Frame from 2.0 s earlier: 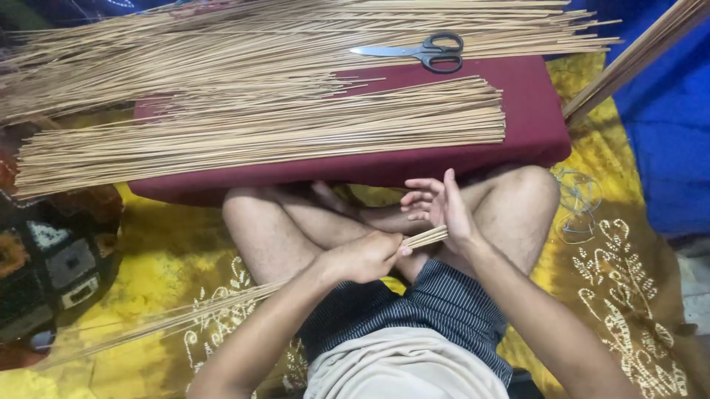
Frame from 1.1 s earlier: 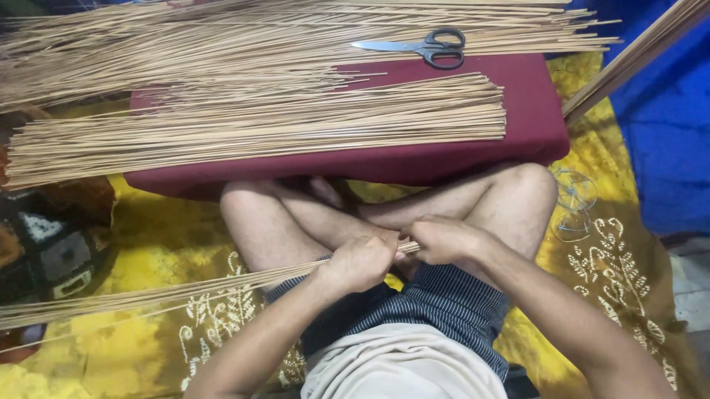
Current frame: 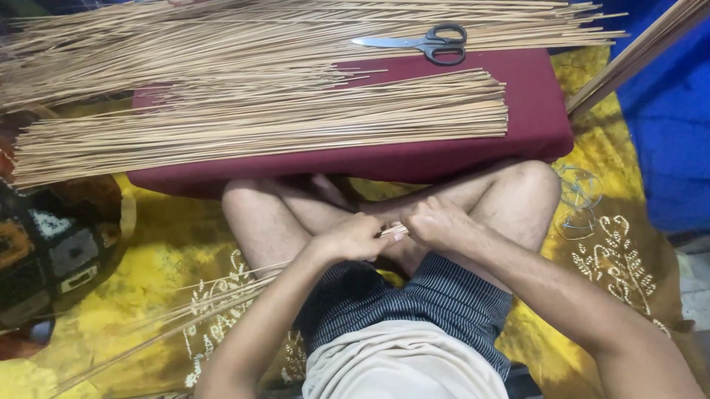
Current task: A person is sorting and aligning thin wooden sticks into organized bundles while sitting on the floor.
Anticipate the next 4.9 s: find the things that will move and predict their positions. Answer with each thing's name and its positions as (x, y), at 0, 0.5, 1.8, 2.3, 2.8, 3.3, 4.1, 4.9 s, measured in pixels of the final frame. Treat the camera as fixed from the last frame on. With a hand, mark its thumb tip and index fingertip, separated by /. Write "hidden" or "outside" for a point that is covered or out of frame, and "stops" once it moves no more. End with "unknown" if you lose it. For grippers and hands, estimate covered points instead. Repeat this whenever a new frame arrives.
small bundle of thin wooden sticks: (250, 290) (239, 317) (248, 280) (235, 295) (242, 301) (242, 298) (235, 326) (242, 306)
single thin wooden stick: hidden hidden hidden hidden hidden (268, 99) (261, 208) (264, 287)
left hand: (395, 238)/(375, 248) (397, 241)/(384, 246) (391, 246)/(378, 257) (358, 225)/(345, 246) (355, 229)/(345, 244) (356, 224)/(347, 238) (371, 256)/(362, 274) (371, 224)/(360, 233)
right hand: (410, 231)/(418, 225) (415, 225)/(420, 218) (434, 163)/(394, 194) (414, 167)/(412, 165) (409, 92)/(405, 89) (403, 92)/(401, 90) (417, 195)/(412, 192) (406, 229)/(406, 227)

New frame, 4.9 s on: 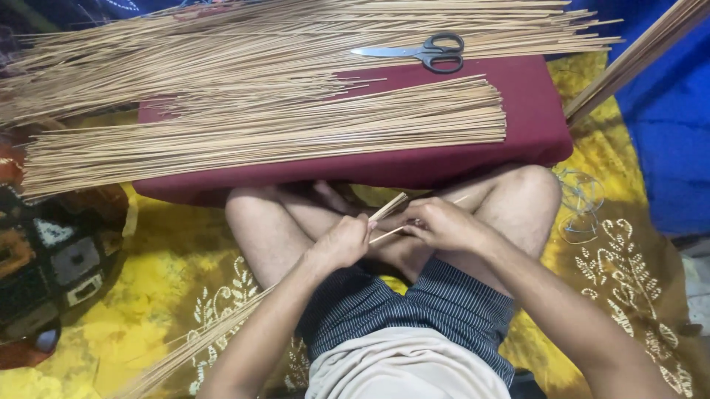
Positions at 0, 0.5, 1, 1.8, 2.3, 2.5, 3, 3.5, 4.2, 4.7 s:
small bundle of thin wooden sticks: (244, 310) (250, 292) (258, 289) (260, 289) (260, 284) (256, 290) (252, 283) (249, 301) (237, 321) (250, 311)
left hand: (371, 228)/(361, 237) (385, 214)/(376, 223) (395, 213)/(387, 221) (399, 218)/(387, 224) (417, 258)/(400, 262) (404, 260)/(384, 267) (397, 260)/(378, 263) (396, 249)/(378, 250) (398, 236)/(385, 253) (396, 246)/(384, 247)
right hand: (406, 232)/(406, 230) (450, 198)/(453, 177) (423, 203)/(438, 178) (422, 203)/(438, 178) (464, 179)/(412, 190) (493, 167)/(439, 172) (424, 191)/(405, 196) (408, 230)/(401, 219) (413, 219)/(416, 218) (460, 147)/(416, 174)

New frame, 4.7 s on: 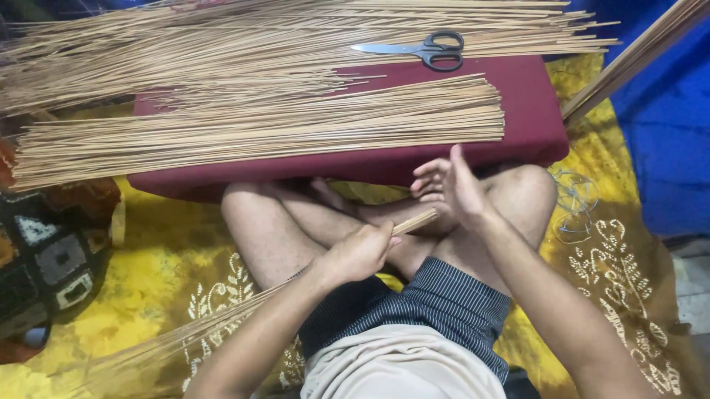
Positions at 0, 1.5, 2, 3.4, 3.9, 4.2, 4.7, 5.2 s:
small bundle of thin wooden sticks: (250, 305) (240, 305) (239, 304) (244, 302) (242, 301) (245, 301) (232, 316) (247, 293)
single thin wooden stick: hidden hidden (276, 151) (259, 294) (249, 296) (250, 299) hidden hidden
left hand: (395, 242)/(383, 243) (357, 235)/(347, 241) (358, 237)/(346, 244) (384, 229)/(373, 232) (376, 222)/(366, 227) (390, 215)/(377, 219) (393, 212)/(380, 223) (397, 236)/(378, 241)
right hand: (461, 144)/(417, 170) (424, 135)/(426, 133) (433, 138)/(434, 136) (396, 235)/(400, 234) (444, 198)/(440, 189) (418, 201)/(425, 178) (412, 200)/(425, 172) (464, 179)/(441, 173)

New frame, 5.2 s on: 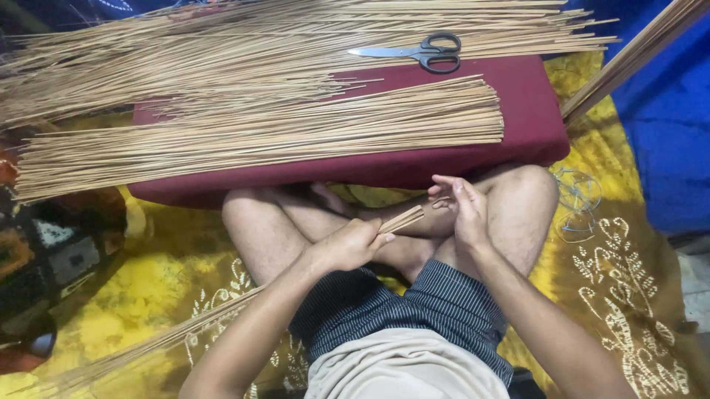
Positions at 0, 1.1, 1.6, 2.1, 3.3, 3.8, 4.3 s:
small bundle of thin wooden sticks: (244, 299) (246, 284) (241, 310) (241, 301) (235, 307) (244, 309) (236, 315)
left hand: (393, 240)/(374, 245) (384, 242)/(381, 241) (394, 251)/(381, 257) (393, 248)/(380, 253) (353, 236)/(344, 241) stops
right hand: (459, 181)/(437, 176) (408, 238)/(418, 235) (412, 241)/(423, 233) (407, 243)/(414, 232) (404, 179)/(405, 170) (409, 137)/(409, 131) (409, 136)/(407, 134)

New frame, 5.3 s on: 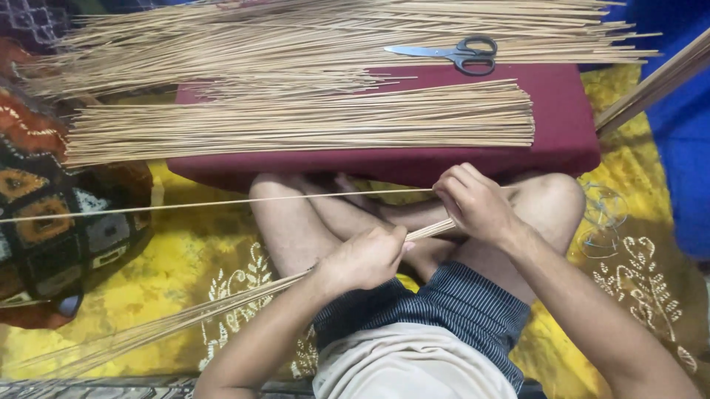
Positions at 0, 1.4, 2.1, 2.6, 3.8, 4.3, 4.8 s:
small bundle of thin wooden sticks: (264, 292) (266, 277) (264, 280) (272, 272) (257, 282) (257, 272) (258, 267)
single thin wooden stick: (261, 199) (265, 282) (264, 282) hidden hidden hidden hidden
left hand: (407, 248)/(396, 249) (405, 214)/(394, 219) (408, 210)/(395, 216) (419, 242)/(399, 243) (417, 231)/(407, 245) (405, 240)/(398, 239) (401, 248)/(396, 246)
right hand: (439, 189)/(439, 191) (445, 202)/(453, 181) (428, 201)/(445, 175) (510, 174)/(468, 168) (427, 219)/(418, 204) (428, 237)/(440, 235) (422, 245)/(434, 242)

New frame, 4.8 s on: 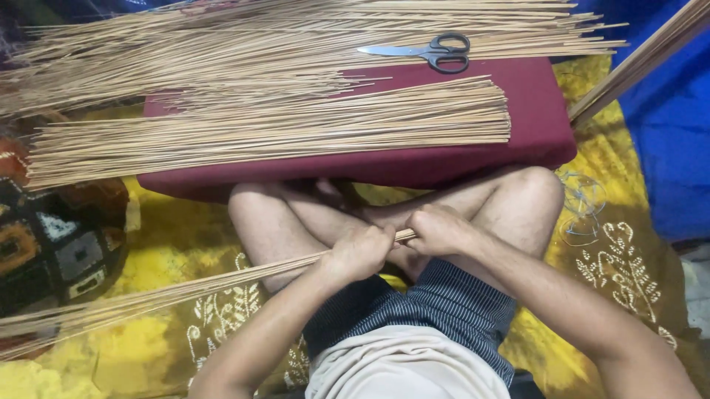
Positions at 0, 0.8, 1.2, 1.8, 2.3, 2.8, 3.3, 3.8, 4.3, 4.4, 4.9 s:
small bundle of thin wooden sticks: (244, 276) (248, 294) (255, 286) (254, 285) (253, 291) (249, 298) (245, 310) stops
single thin wooden stick: hidden hidden hidden hidden hidden hidden hidden hidden (270, 158) (256, 163) (273, 259)
left hand: (388, 249)/(383, 247) (393, 245)/(381, 246) (405, 254)/(391, 252) (400, 251)/(384, 249) (389, 245)/(381, 244) (389, 247)/(375, 257) (353, 229)/(344, 234) (355, 230)/(343, 236) (355, 233)/(343, 235) (352, 242)/(343, 240) (383, 252)/(369, 261)
right hand: (409, 245)/(421, 241) (474, 148)/(432, 174) (431, 171)/(393, 204) (414, 242)/(421, 246) (416, 234)/(404, 199) (443, 164)/(402, 181) (419, 158)/(423, 153) (419, 143)/(421, 143) (421, 143)/(424, 143) (424, 148)/(425, 148) (427, 222)/(431, 220)

